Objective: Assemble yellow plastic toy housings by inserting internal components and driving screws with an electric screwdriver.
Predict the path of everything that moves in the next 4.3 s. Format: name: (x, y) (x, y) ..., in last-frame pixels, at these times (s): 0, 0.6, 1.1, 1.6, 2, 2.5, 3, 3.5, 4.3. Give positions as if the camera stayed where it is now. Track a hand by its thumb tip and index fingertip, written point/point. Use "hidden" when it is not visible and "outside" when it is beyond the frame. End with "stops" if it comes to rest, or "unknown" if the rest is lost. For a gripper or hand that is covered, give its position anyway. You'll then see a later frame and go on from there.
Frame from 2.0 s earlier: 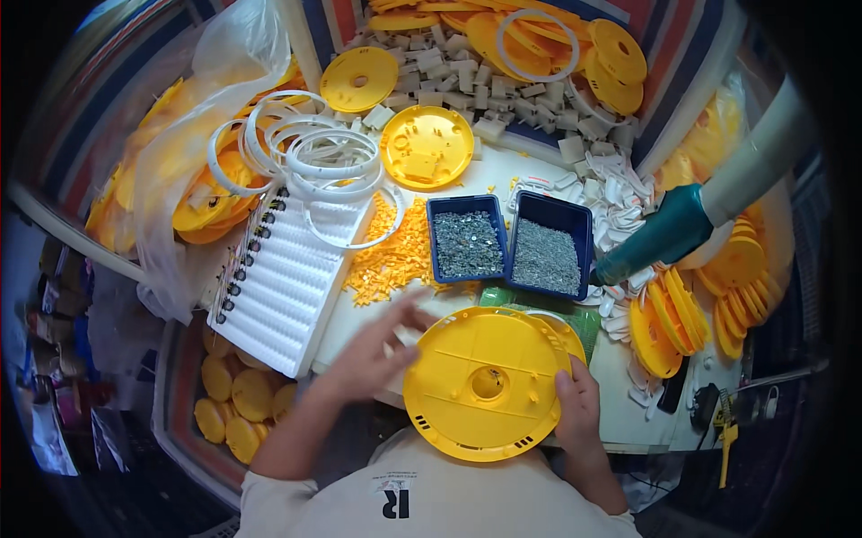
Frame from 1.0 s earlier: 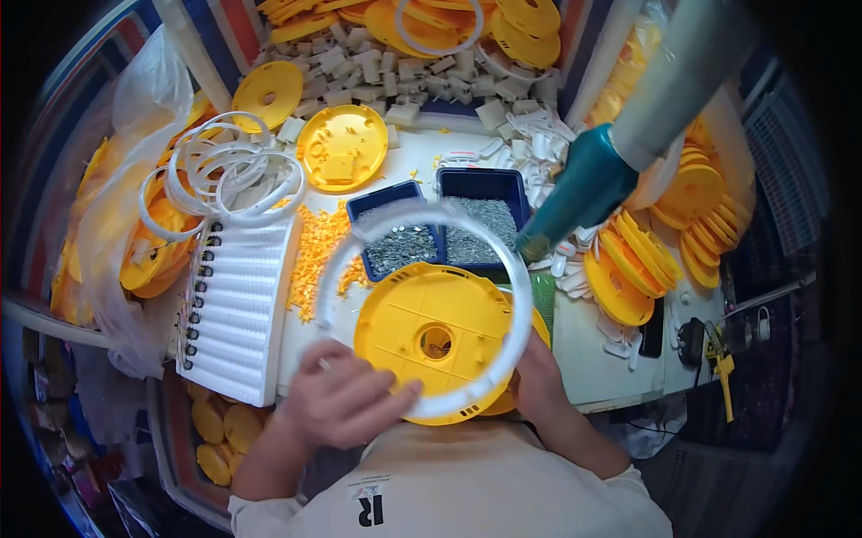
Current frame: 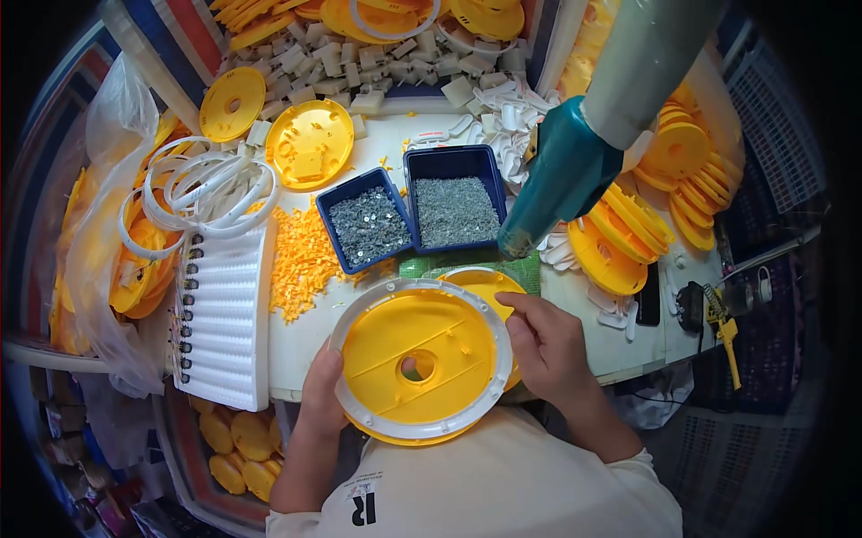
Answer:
yellow top housing with center hole: (420, 367) (423, 375) (432, 374) (438, 351) (404, 292) (406, 282) (432, 341) (480, 352) (477, 335)
white plastic ring: (423, 360) (432, 385) (436, 384) (437, 355) (402, 295) (403, 285) (432, 343) hidden hidden
left hand: (328, 349)/(363, 320) (299, 333)/(376, 317) (322, 355)/(389, 320) (376, 352)/(379, 339) (318, 306)/(339, 289) (313, 309)/(337, 283) (347, 326)/(372, 313) (387, 326)/(383, 302) (412, 334)/(420, 313)
right hand: (511, 320)/(504, 296) (493, 318)/(483, 296) (492, 318)/(480, 297) (494, 320)/(499, 330) (459, 376)/(451, 333) (444, 367)/(436, 339) (518, 300)/(490, 290) (505, 370)/(510, 348) (488, 351)/(483, 321)

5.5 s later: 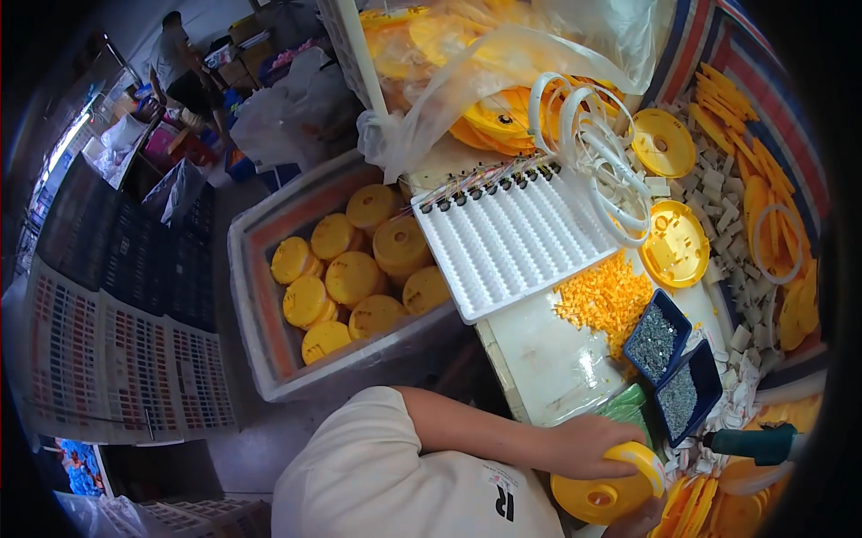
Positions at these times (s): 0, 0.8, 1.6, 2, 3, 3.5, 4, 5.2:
yellow top housing with center hole: (602, 487) (638, 479) hidden hidden hidden hidden hidden hidden
yellow base housing with battery compartment: (638, 460) (647, 462) (606, 460) (607, 457) (610, 457) (614, 460) stops
left hand: (627, 469)/(635, 444) (621, 474)/(659, 444) (567, 465)/(597, 460) (663, 391)/(671, 386) (596, 445)/(606, 443) (591, 443)/(607, 446) (660, 384)/(664, 379) (639, 406)/(639, 400)
right hand: (652, 500)/(654, 487) (633, 507)/(667, 484) (673, 413)/(679, 412) (669, 411)/(674, 410) (634, 477)/(639, 473) (673, 420)/(676, 420) (661, 454)/(666, 447) (668, 412)/(674, 411)

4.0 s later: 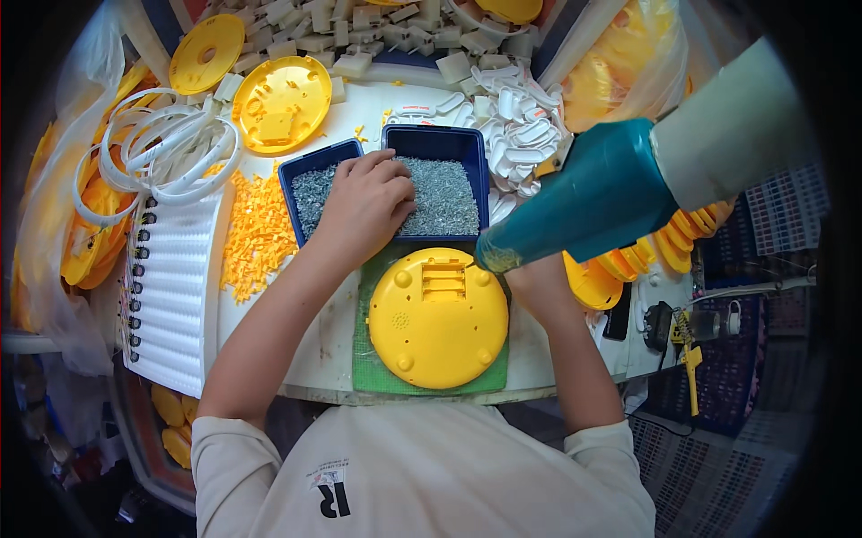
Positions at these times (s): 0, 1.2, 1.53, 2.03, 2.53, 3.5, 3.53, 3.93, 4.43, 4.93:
left hand: (406, 206)/(404, 198) (401, 254)/(398, 248) (399, 263)/(398, 255) (436, 207)/(433, 201) (433, 191)/(431, 182) (354, 296)/(353, 293) (354, 296)/(354, 294) (367, 301)/(366, 299) (359, 285)/(361, 268) (409, 208)/(410, 200)
right hand: (493, 248)/(492, 235) (454, 208)/(457, 201) (468, 216)/(473, 211) (548, 263)/(555, 254) (550, 275)/(549, 272) (514, 322)/(513, 315) (516, 321)/(514, 314) (486, 240)/(488, 228) (456, 203)/(461, 200) (471, 219)/(474, 196)

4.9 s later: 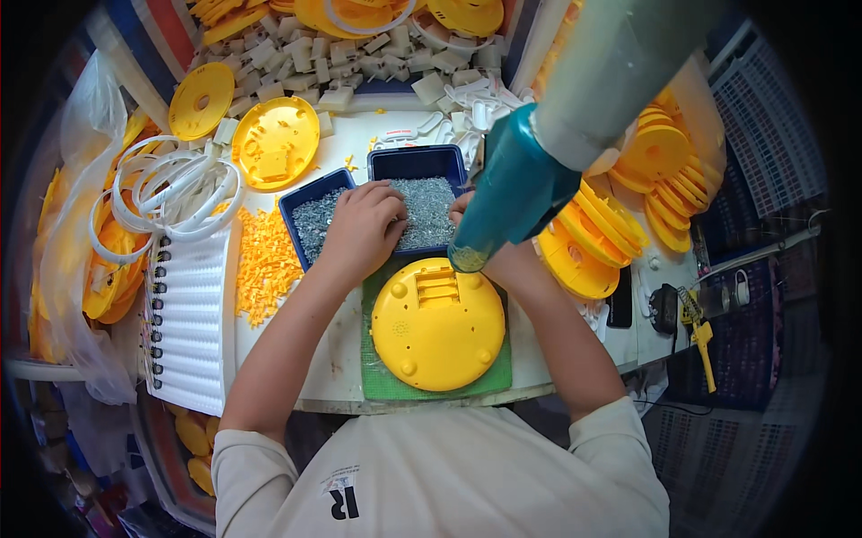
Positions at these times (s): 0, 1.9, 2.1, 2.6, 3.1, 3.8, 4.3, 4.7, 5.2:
yellow base housing with battery compartment: (438, 324) (432, 293) (449, 311) (449, 311) (449, 311) (439, 324) (437, 321) (442, 312) (431, 326)
teal electric screwdriver: (517, 186) (553, 138) (526, 150) (526, 207) (585, 240) (531, 298) (528, 332) (470, 358) (499, 272)
left hand: (400, 225)/(400, 217) (467, 398)/(461, 385) (566, 537)/(604, 504) outside outside (421, 312)/(406, 269) (427, 309)/(406, 264) (431, 312)/(412, 264) (413, 328)/(380, 287)
right hand: (459, 227)/(459, 205) (586, 143)/(505, 116) (533, 132)/(481, 131) (553, 232)/(493, 191) (613, 261)/(539, 215) (556, 305)/(472, 280) (532, 338)/(430, 299) (444, 358)/(393, 346) (513, 278)/(396, 250)

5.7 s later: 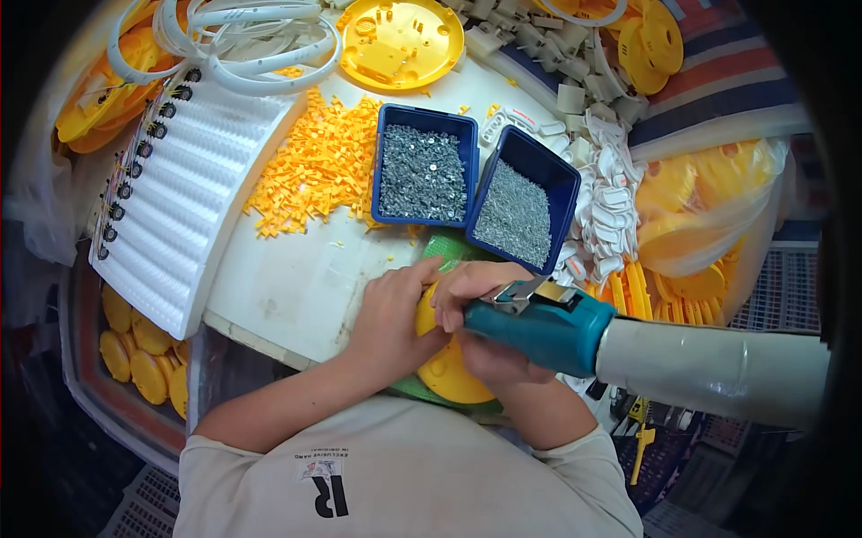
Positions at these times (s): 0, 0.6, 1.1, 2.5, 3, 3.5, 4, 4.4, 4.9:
yellow base housing with battery compartment: (455, 343) (472, 334) (474, 335) (475, 339) (464, 325) (466, 325) (468, 324) (471, 326) (474, 327)
teal electric screwdriver: (541, 325) (599, 282) (574, 272) (629, 327) (597, 381) (606, 430) (567, 451) (551, 452) (558, 437)
left hand: (448, 323)/(438, 260) (481, 302)/(488, 246) (479, 297)/(490, 242) (519, 321)/(532, 279) (508, 371)/(517, 342) (485, 379)/(516, 344) (466, 389)/(498, 359) unknown
right hand: (543, 355)/(443, 288) (644, 310)/(554, 217) (619, 289)/(524, 225) (660, 358)/(613, 267) (625, 410)/(587, 350) (628, 453)/(597, 373) (585, 454)/(548, 405) (549, 461)/(518, 401) (550, 439)/(513, 398)

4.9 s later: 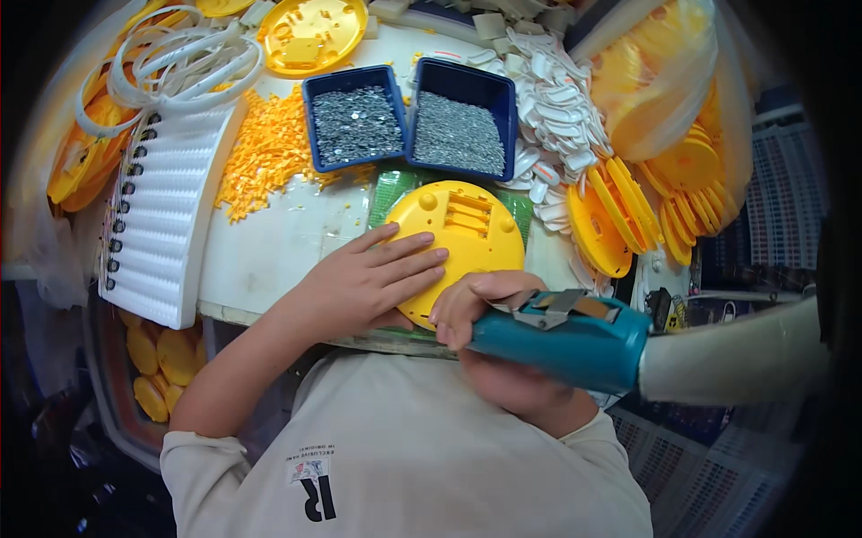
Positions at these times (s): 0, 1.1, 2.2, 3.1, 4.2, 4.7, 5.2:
yellow top housing with center hole: hidden (483, 250) hidden (99, 313) hidden hidden hidden
yellow base housing with battery compartment: (451, 256) (478, 224) (449, 327) hidden hidden hidden hidden
teal electric screwdriver: (563, 342) (658, 107) (627, 100) stops
yellow base housing with speaker and wires: hidden hidden hidden hidden (75, 164) (91, 146) (237, 301)
left hand: (402, 324)/(441, 268) (472, 274)/(463, 209) (407, 381)/(427, 384) (100, 398)/(99, 385) (91, 286)/(88, 279) (69, 166)/(66, 159) (133, 280)/(170, 255)
right hand: (532, 327)/(470, 285) (676, 154)/(636, 99) (524, 373)/(517, 322) (441, 264)/(421, 242) (408, 291)/(402, 278) (416, 294)/(412, 284) (419, 292)/(405, 267)

